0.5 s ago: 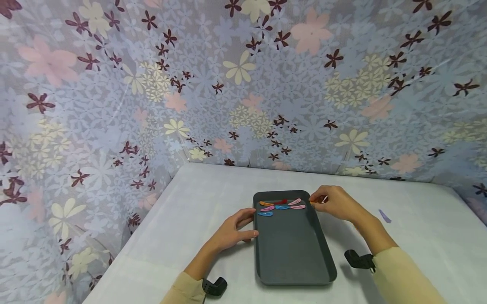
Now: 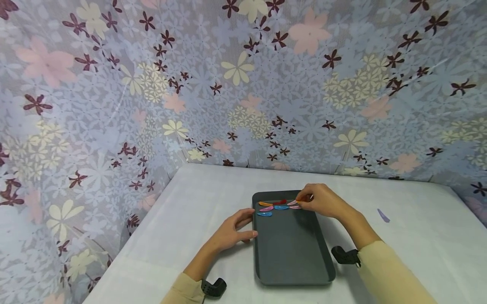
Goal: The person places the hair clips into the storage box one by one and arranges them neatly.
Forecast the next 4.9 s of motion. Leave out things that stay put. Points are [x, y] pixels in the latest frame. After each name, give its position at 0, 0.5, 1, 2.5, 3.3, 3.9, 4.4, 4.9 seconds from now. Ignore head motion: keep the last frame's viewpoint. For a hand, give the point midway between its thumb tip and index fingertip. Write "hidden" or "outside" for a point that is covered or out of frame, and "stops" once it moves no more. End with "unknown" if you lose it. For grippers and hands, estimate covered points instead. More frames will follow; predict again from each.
orange hair clip: [301, 203] [295, 201] [286, 204] [282, 213] stops
right hand: [303, 202] [296, 200] [289, 204] [281, 212] [294, 205] [309, 202] [325, 207] [342, 217]

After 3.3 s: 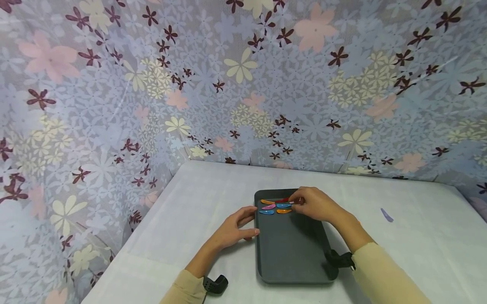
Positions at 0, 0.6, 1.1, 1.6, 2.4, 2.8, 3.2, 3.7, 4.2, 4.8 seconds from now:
right hand: [296, 204] [312, 201] [328, 206] [345, 217] [364, 226] [365, 231] [366, 231] [366, 232] [368, 233] [368, 239]

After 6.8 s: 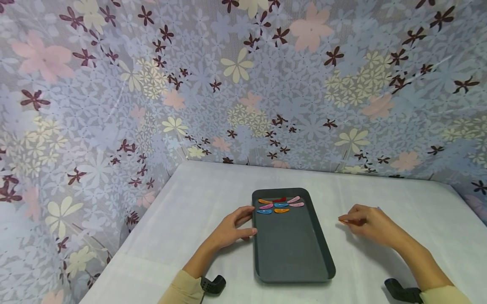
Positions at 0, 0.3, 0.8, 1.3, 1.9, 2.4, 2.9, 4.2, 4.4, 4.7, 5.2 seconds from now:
orange hair clip: [347, 221] [343, 217] [335, 213] [327, 205] [317, 201] [311, 200] [305, 199] [293, 208] stops
right hand: [347, 221] [342, 218] [335, 213] [329, 206] [320, 200] [315, 199] [308, 198] [298, 207] stops

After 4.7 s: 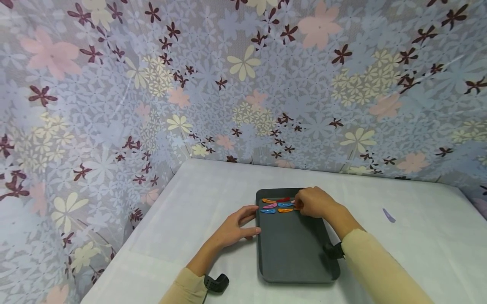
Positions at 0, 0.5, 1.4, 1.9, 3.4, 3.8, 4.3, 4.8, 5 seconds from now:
right hand: [304, 208] [304, 209] [310, 199] [316, 195] [371, 208] [378, 210] [394, 214] [391, 216] [390, 216]

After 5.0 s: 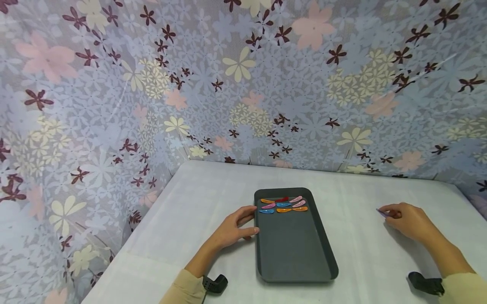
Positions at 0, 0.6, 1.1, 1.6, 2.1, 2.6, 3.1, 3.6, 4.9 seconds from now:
lavender hair clip: [384, 214] [382, 216] [374, 216] [366, 216] [360, 215] [359, 215] [356, 213] [349, 208] [322, 207]
right hand: [387, 215] [385, 216] [377, 216] [370, 215] [366, 215] [365, 216] [362, 214] [353, 208] [326, 207]

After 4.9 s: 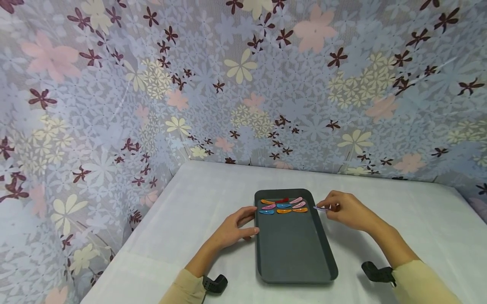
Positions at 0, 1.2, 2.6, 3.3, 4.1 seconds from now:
lavender hair clip: [322, 209] [300, 206] [275, 219] [268, 219] [265, 218]
right hand: [326, 209] [305, 206] [282, 217] [273, 217] [270, 217]

